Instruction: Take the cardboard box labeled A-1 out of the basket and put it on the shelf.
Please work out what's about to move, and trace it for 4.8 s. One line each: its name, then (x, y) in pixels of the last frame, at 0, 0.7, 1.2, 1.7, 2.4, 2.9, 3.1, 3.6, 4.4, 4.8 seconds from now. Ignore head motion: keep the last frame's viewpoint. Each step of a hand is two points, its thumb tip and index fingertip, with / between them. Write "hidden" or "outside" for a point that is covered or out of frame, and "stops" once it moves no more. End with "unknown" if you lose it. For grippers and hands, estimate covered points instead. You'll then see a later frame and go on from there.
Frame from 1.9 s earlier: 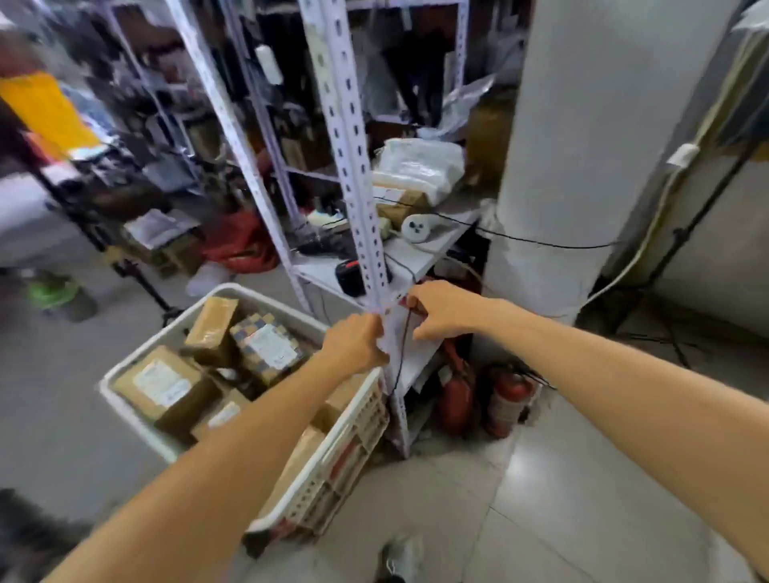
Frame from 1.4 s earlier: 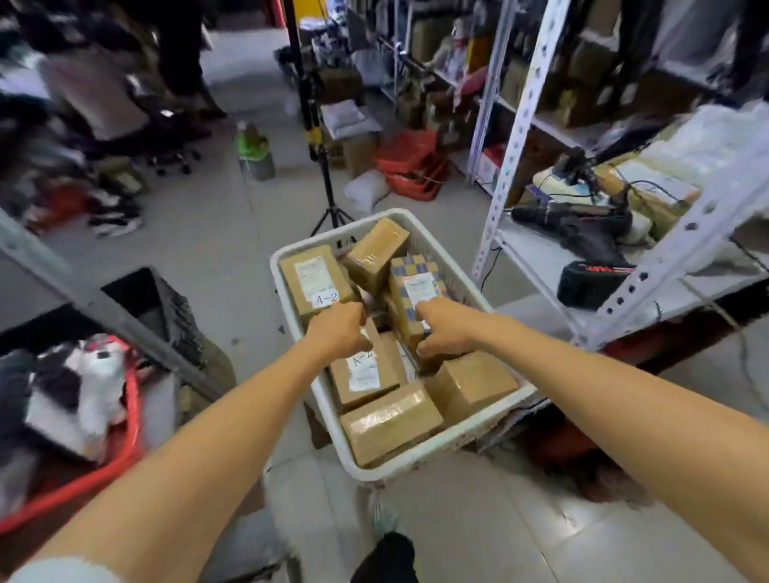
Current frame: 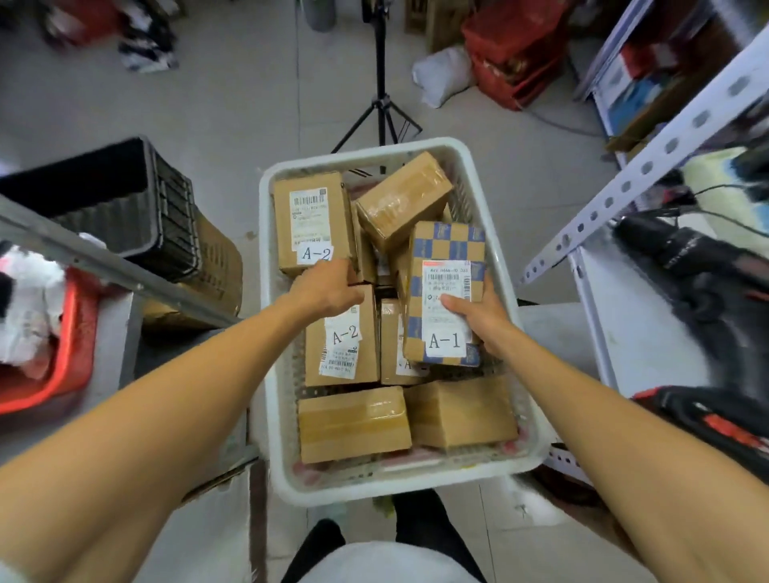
blue checkered cardboard box labeled A-1: (445, 292) (476, 374) outside hidden hidden hidden hidden hidden hidden hidden
left hand: (361, 295)/(353, 281) (359, 384)/(362, 351) outside unknown
right hand: (441, 302)/(467, 271) (461, 476)/(632, 328) unknown

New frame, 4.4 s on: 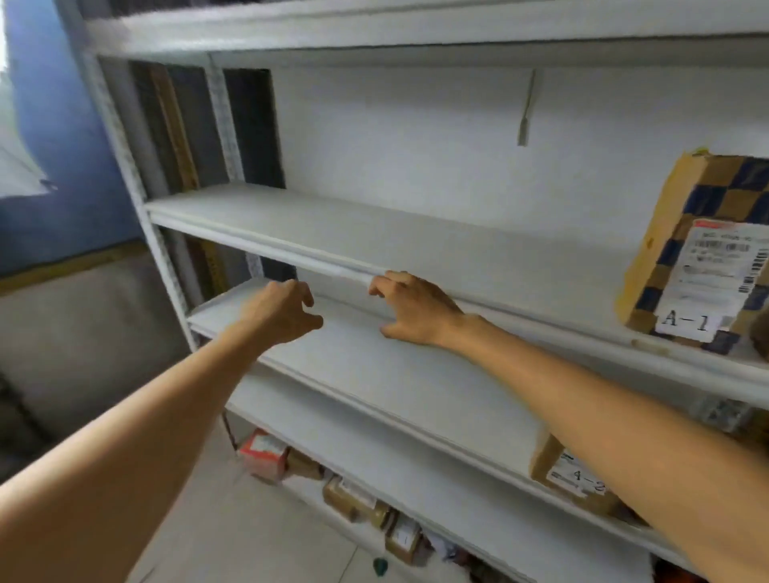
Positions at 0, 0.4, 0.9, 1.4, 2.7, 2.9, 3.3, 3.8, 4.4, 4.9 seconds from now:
left hand: (323, 317)/(315, 301) (6, 454)/outside unknown
right hand: (385, 324)/(374, 291) (72, 448)/(43, 411) unknown

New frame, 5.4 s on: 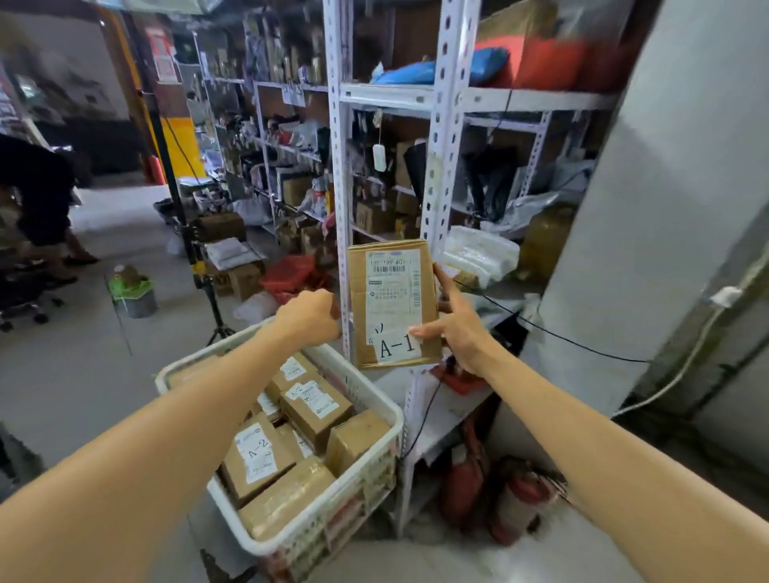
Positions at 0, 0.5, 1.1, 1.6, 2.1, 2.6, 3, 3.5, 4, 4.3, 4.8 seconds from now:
small brown cardboard box labeled A-1: (394, 304) (679, 361) outside hidden hidden hidden hidden hidden hidden hidden hidden
left hand: (336, 331)/(334, 316) (594, 366)/(589, 350) outside unknown
right hand: (413, 336)/(429, 268) (689, 407)/(744, 336) unknown

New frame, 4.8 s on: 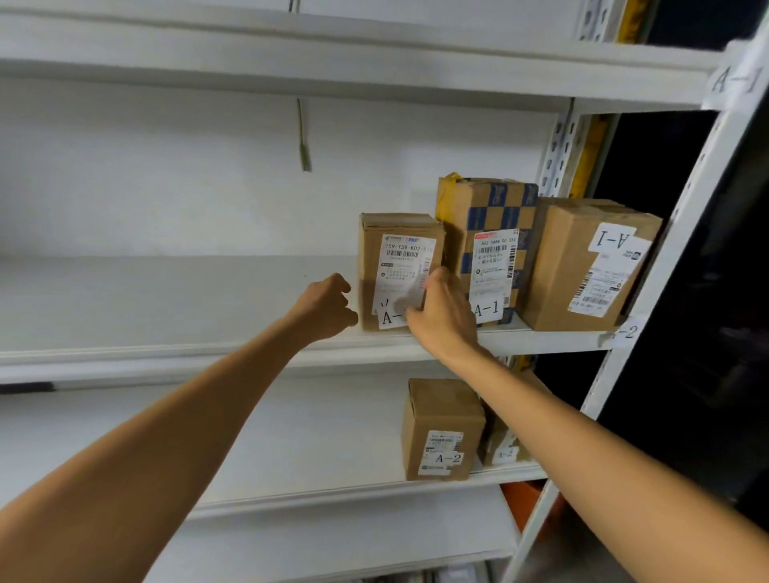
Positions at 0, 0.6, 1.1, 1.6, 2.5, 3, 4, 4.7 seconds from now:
small brown cardboard box labeled A-1: (401, 272) (387, 281) hidden hidden hidden hidden hidden hidden
left hand: (355, 318)/(348, 288) (68, 438)/(63, 421) unknown
right hand: (405, 301)/(424, 281) (119, 432)/(108, 397) unknown

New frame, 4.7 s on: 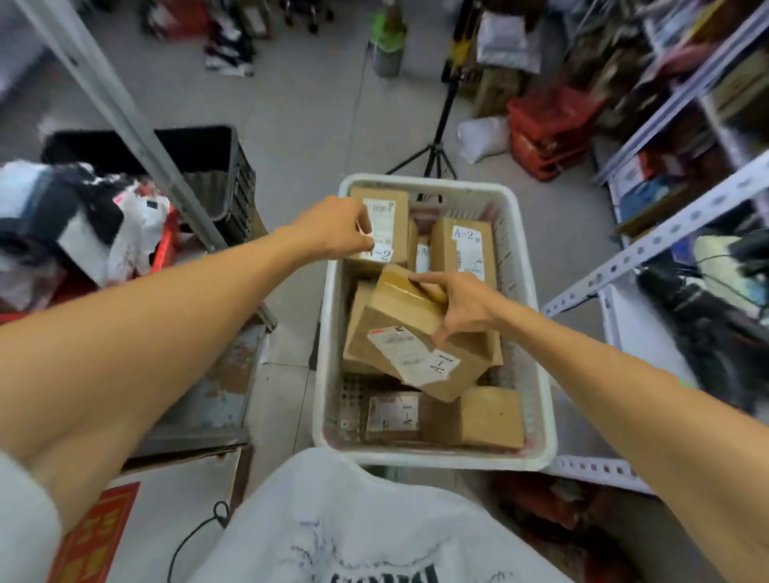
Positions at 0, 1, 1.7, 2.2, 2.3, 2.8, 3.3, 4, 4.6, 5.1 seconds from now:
taped brown A-1 box with slanted shipping label: (421, 337) (481, 84) (416, 188) (463, 333) (488, 387) outside hidden hidden hidden hidden
left hand: (374, 241)/(369, 232) (469, 96)/(447, 43) (406, 217)/(349, 105) (427, 379)/(415, 219) (447, 427)/(449, 252) outside unknown
right hand: (421, 347)/(407, 276) (480, 120)/(569, 17) (417, 218)/(506, 97) (473, 387)/(611, 269) (492, 443)/(653, 328) outside unknown

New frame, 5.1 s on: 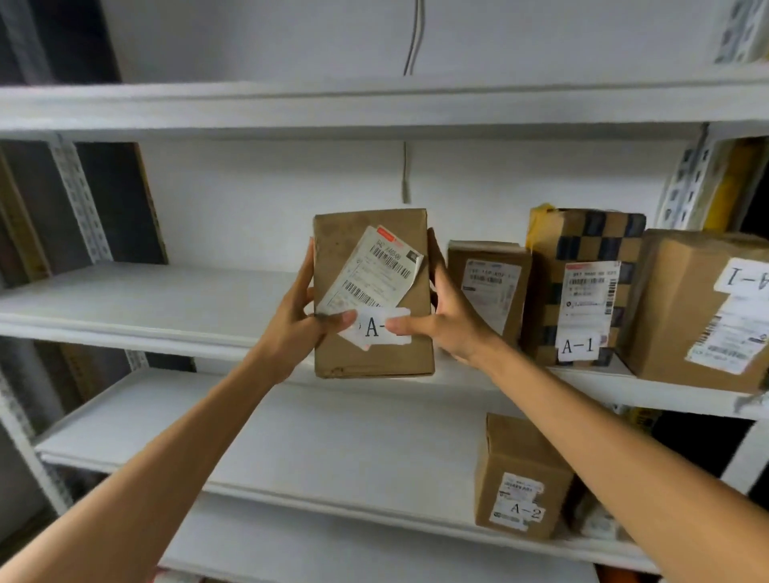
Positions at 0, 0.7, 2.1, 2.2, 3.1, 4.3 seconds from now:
taped brown A-1 box with slanted shipping label: (373, 293) (377, 286) (390, 285) (390, 285) hidden hidden
left hand: (349, 319)/(316, 240) (360, 315)/(329, 248) (281, 359)/(281, 335) (249, 384)/(245, 360) unknown
right hand: (390, 330)/(422, 240) (389, 323)/(428, 263) (301, 371)/(301, 340) (275, 394)/(271, 361) unknown

